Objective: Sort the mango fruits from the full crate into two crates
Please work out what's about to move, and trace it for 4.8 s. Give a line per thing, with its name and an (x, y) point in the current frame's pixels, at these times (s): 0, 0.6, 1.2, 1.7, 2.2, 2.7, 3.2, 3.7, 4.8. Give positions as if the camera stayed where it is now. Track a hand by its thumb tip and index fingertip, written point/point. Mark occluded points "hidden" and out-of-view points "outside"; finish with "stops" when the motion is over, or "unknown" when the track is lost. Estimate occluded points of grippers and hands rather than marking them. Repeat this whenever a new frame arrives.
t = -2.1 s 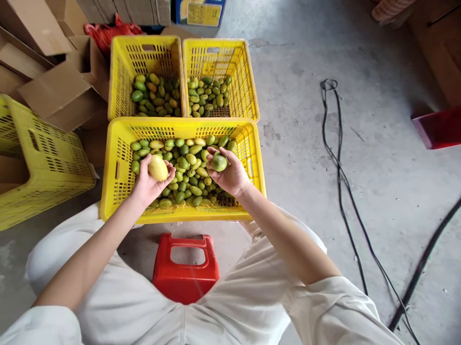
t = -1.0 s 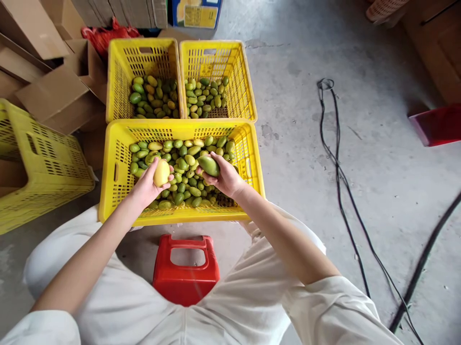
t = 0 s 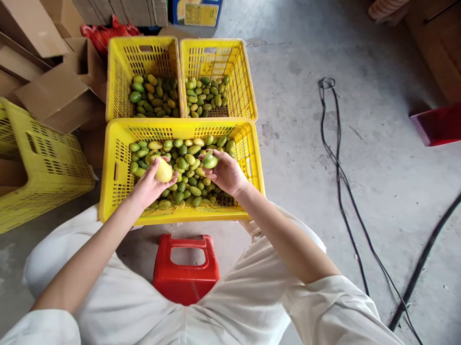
green mango: (210, 162) (213, 169) (208, 163) (208, 160) (213, 168) (205, 169) (212, 171) (218, 166) (202, 164)
left hand: (163, 153)/(165, 160) (167, 159)/(173, 168) (166, 162)/(165, 160) (167, 162)/(170, 158) (162, 160)/(169, 154) (147, 152)/(162, 157) (168, 156)/(168, 160) (170, 156)/(167, 159) (157, 145)/(162, 160)
right hand: (208, 149)/(208, 151) (202, 156)/(207, 158) (202, 153)/(205, 156) (206, 146)/(207, 155) (208, 148)/(205, 158) (199, 155)/(198, 160) (204, 161)/(207, 160) (214, 153)/(217, 154) (200, 156)/(202, 157)

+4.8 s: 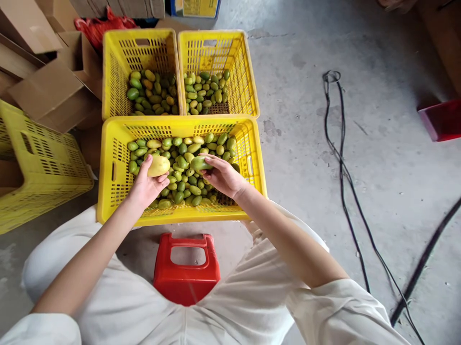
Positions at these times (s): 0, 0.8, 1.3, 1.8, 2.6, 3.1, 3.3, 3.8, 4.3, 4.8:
yellow mango: (158, 166) (154, 178) (158, 180) (168, 177) (170, 172) (167, 174) (165, 174) (169, 170) (155, 168) (162, 181)
green mango: (201, 164) (213, 168) (210, 170) (211, 170) (213, 170) (211, 170) (212, 170) (208, 167) (204, 167) (208, 164)
left hand: (154, 144)/(160, 161) (156, 158)/(160, 167) (167, 158)/(167, 169) (173, 169)/(175, 166) (169, 168)/(169, 158) (179, 178)/(170, 165) (178, 173)/(171, 167) (169, 158)/(173, 160) (149, 145)/(157, 166) (171, 157)/(168, 172)
right hand: (200, 156)/(202, 156) (202, 148)/(204, 159) (203, 146)/(203, 164) (202, 152)/(205, 161) (204, 147)/(205, 163) (200, 155)/(207, 159) (200, 153)/(207, 161) (200, 146)/(202, 159) (204, 159)/(198, 156) (203, 150)/(198, 158)

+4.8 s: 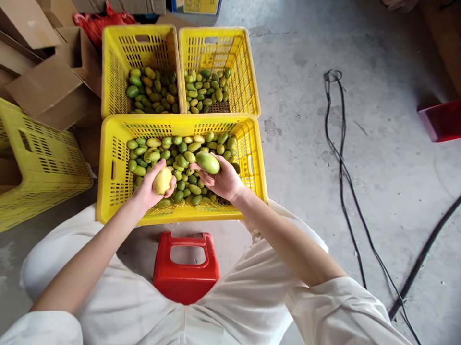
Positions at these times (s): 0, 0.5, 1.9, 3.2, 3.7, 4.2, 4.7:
yellow mango: (162, 180) (167, 176) (165, 175) (158, 178) (169, 171) (157, 175) (156, 179)
green mango: (208, 163) (215, 169) (199, 167) (205, 166) (205, 161) (204, 160) (208, 166)
left hand: (171, 155)/(168, 171) (165, 164)/(173, 166) (182, 181)/(174, 175) (175, 166)/(163, 172) (166, 162)/(167, 160) (172, 168)/(161, 169) (151, 143)/(162, 172)
right hand: (203, 149)/(199, 157) (208, 141)/(205, 160) (195, 163)/(191, 153) (196, 153)/(203, 161) (202, 158)/(203, 155) (198, 161)/(201, 153) (200, 146)/(202, 163)

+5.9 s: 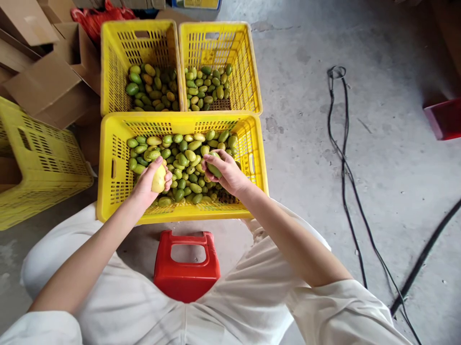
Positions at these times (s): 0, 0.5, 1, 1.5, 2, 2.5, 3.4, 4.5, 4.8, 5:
yellow mango: (158, 178) (170, 177) (161, 175) (157, 179) (167, 171) (159, 170) (162, 167) (155, 166) (153, 172) (156, 170)
left hand: (165, 148)/(162, 169) (162, 158)/(173, 163) (173, 175)/(164, 168) (163, 147)/(159, 171) (162, 155)/(169, 161) (173, 175)/(164, 161) (154, 146)/(160, 157) (151, 141)/(156, 160) (153, 149)/(152, 163) (158, 151)/(159, 160)
right hand: (198, 154)/(213, 155) (199, 156)/(206, 152) (204, 147)/(209, 158) (197, 159)/(205, 154) (198, 153)/(205, 160) (206, 143)/(207, 165) (211, 143)/(205, 147) (208, 142)/(203, 151) (207, 154)/(201, 145) (208, 146)/(203, 149)

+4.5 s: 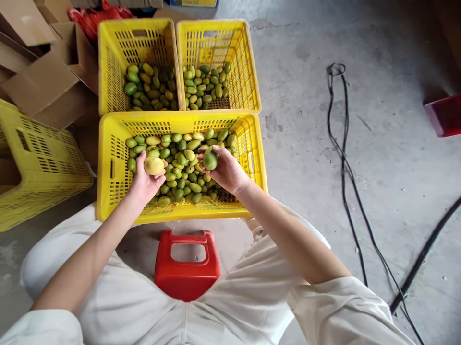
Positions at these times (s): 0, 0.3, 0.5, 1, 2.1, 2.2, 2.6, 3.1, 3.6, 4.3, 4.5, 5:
yellow mango: (153, 166) (152, 171) (154, 170) (157, 176) (163, 169) (162, 171) (162, 163) (165, 164) (153, 170) (161, 166) (164, 174) (156, 179)
left hand: (149, 141)/(154, 160) (151, 149)/(150, 163) (156, 151)/(157, 159) (168, 156)/(161, 163) (159, 155)/(165, 157) (164, 158)/(166, 160) (162, 153)/(166, 152) (159, 151)/(157, 157) (155, 146)/(157, 156) (156, 154)/(159, 150) (165, 161)/(156, 157) (157, 168)/(154, 164)
right hand: (207, 141)/(202, 150) (205, 153)/(199, 144) (206, 145)/(201, 148) (201, 149)/(210, 151) (210, 158)/(209, 146) (205, 159)/(205, 147) (199, 153)/(205, 151) (205, 137)/(204, 153) (216, 137)/(201, 146) (209, 143)/(208, 150) (210, 151)/(207, 150) (208, 145)/(208, 150)

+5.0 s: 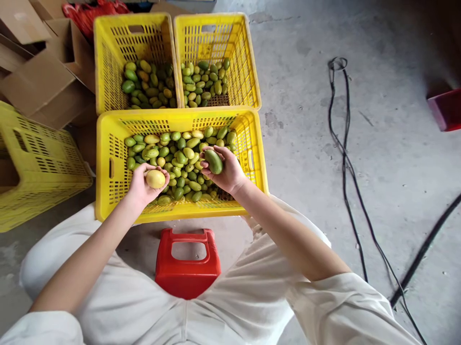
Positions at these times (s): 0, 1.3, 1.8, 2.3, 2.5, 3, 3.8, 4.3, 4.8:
yellow mango: (155, 178) (157, 171) (160, 170) (160, 168) (154, 169) (149, 170) (155, 173) (162, 168) (158, 170)
green mango: (214, 161) (209, 164) (207, 160) (210, 162) (211, 157) (213, 158) (211, 156) (198, 160) (199, 163)
left hand: (155, 167)/(152, 164) (157, 153)/(163, 159) (167, 164)/(166, 160) (160, 154)/(163, 156) (163, 159)/(157, 160) (144, 149)/(154, 156) (167, 161)/(154, 158) (161, 158)/(159, 155) (171, 163)/(160, 163)
right hand: (206, 143)/(206, 148) (200, 141)/(198, 152) (204, 138)/(196, 151) (198, 150)/(205, 150) (204, 138)/(203, 149) (202, 139)/(207, 150) (209, 136)/(202, 148) (198, 150)/(194, 146) (193, 162)/(190, 146)

